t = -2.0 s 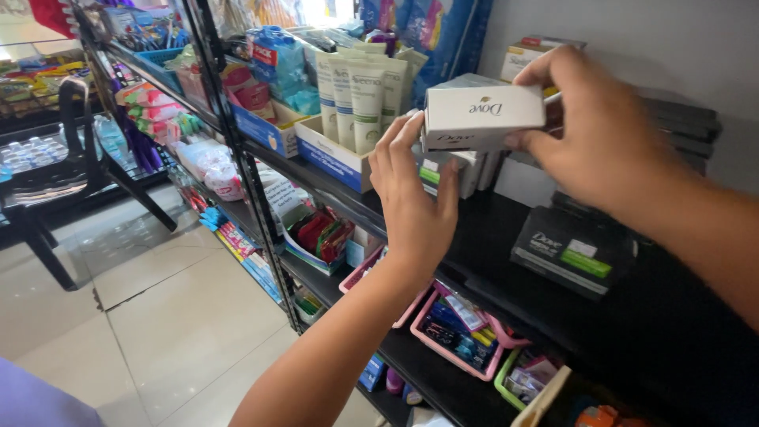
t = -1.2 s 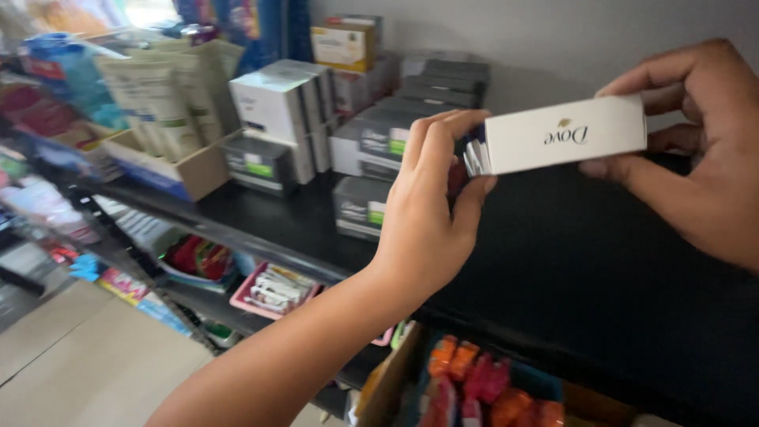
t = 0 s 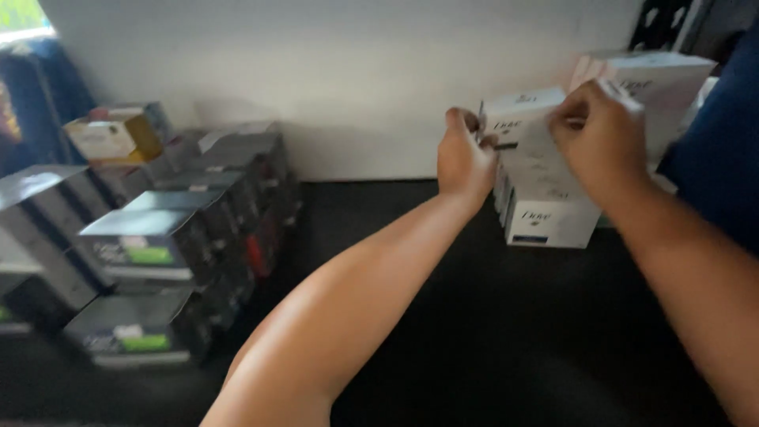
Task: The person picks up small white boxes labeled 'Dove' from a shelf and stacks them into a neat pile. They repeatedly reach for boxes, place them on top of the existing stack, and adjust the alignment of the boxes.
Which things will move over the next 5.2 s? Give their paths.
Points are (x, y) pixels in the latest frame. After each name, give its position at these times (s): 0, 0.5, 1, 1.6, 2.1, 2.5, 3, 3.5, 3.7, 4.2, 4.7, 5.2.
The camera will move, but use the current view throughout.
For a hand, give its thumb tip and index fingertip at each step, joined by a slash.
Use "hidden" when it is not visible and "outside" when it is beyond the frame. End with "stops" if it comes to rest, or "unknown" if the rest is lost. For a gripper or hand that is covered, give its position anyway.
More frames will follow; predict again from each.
left hand: (490, 134)/(471, 121) (491, 131)/(482, 118) (495, 141)/(498, 128) (500, 138)/(500, 131) (499, 141)/(499, 131) (500, 137)/(500, 125) (446, 163)/(453, 149) (280, 295)/(285, 278) (156, 372)/(136, 373) outside outside outside
right hand: (551, 120)/(566, 113) (538, 140)/(545, 108) (531, 153)/(534, 139) (514, 158)/(527, 134) (526, 159)/(531, 129) (532, 132)/(537, 124) (468, 144)/(475, 137) (331, 270)/(331, 250) (218, 336)/(214, 312) outside outside outside

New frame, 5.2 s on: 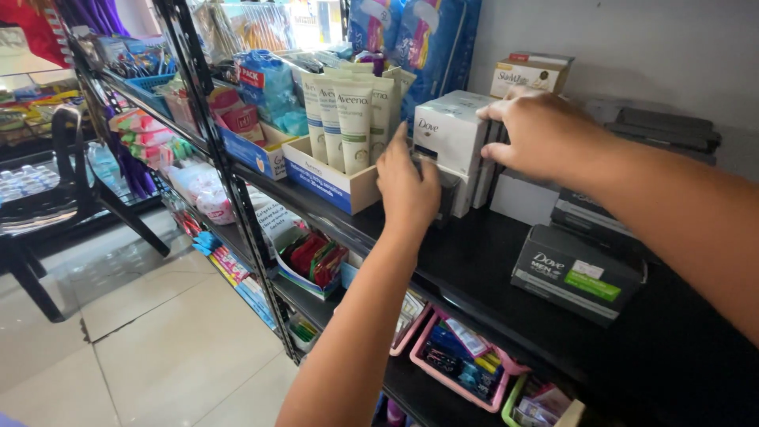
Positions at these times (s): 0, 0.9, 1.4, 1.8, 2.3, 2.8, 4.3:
white Dove soap box: (446, 136) (451, 136) (550, 122) outside outside outside outside
left hand: (427, 162)/(401, 124) (433, 149)/(406, 123) (522, 152)/(490, 99) outside outside outside outside
right hand: (484, 155)/(482, 113) (475, 155)/(488, 123) (615, 150)/(632, 79) outside unknown

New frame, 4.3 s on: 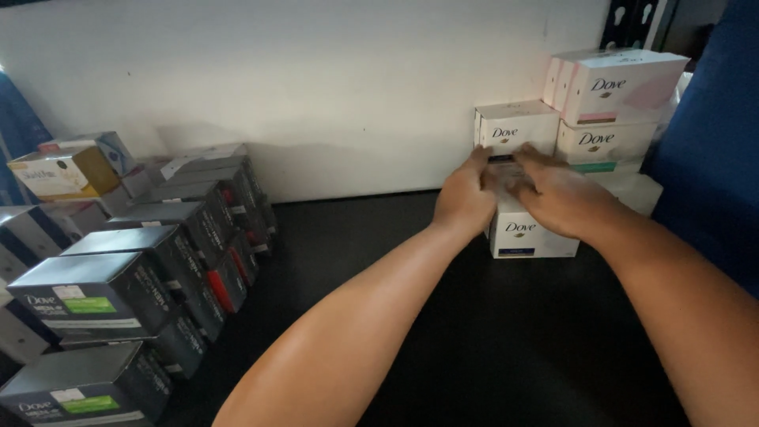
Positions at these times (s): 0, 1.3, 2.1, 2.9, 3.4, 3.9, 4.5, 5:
white Dove soap box: (14, 247) (14, 247) (14, 247) (14, 247) (14, 247) outside outside outside
left hand: (490, 172)/(486, 148) (386, 231)/(382, 199) outside outside outside outside outside outside
right hand: (517, 187)/(525, 148) (428, 229)/(436, 216) outside/(73, 410) outside outside outside outside outside

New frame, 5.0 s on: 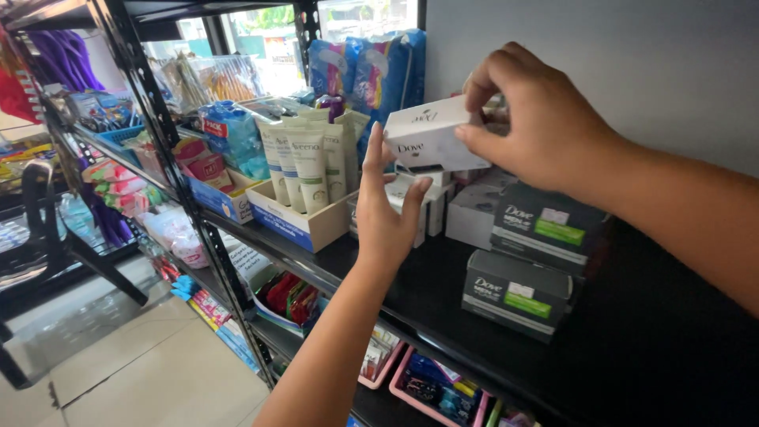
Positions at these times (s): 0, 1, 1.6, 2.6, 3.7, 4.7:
white Dove soap box: (434, 135) outside outside outside outside outside
left hand: (427, 180)/(373, 128) outside outside outside outside outside
right hand: (461, 135)/(482, 106) outside outside outside outside outside

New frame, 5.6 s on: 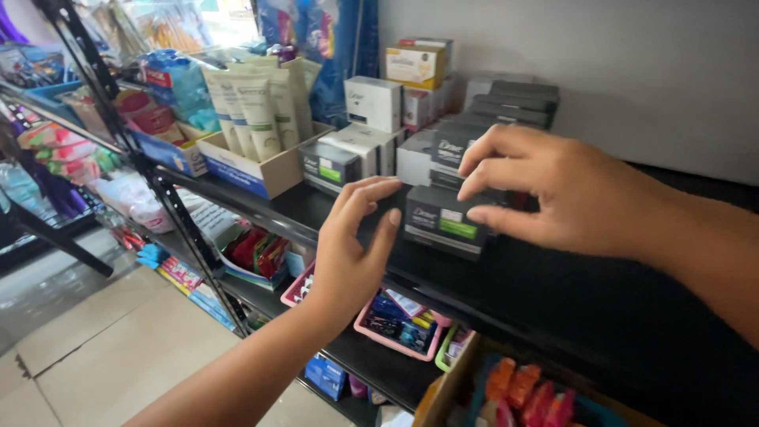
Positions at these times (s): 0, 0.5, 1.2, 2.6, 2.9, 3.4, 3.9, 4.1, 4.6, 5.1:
white Dove soap box: (372, 104) (372, 104) (368, 106) (366, 76) (389, 94) (548, 154) outside outside outside outside
left hand: (395, 213)/(397, 185) (343, 115)/(345, 106) (331, 101)/(313, 75) (358, 107)/(341, 84) (372, 127)/(352, 98) (501, 188)/(479, 143) (758, 255)/(718, 179) outside outside outside
right hand: (482, 222)/(472, 202) (415, 133)/(417, 122) (368, 106)/(371, 75) (379, 96)/(391, 83) (413, 113)/(402, 40) (571, 197)/(577, 140) outside outside outside outside

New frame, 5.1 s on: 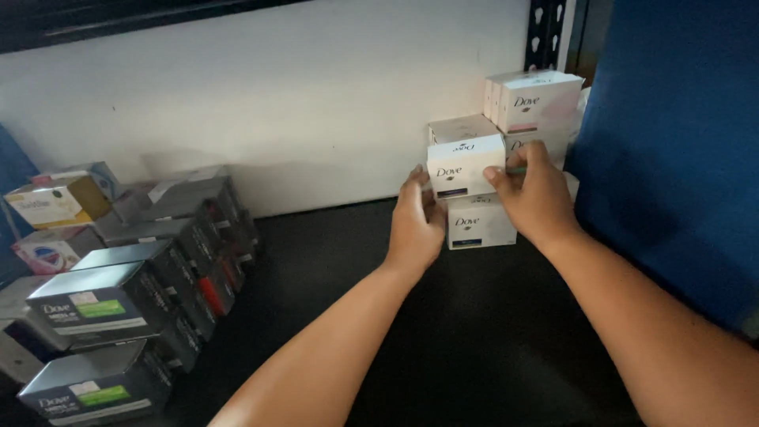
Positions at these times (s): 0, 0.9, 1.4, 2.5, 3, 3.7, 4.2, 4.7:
left hand: (442, 202)/(423, 168) (458, 217)/(442, 189) (461, 217)/(444, 186) (322, 323)/(316, 270) outside/(62, 426) outside outside outside
right hand: (488, 172)/(515, 165) (496, 186)/(500, 184) (496, 185)/(500, 181) (351, 313)/(354, 297) outside outside outside outside

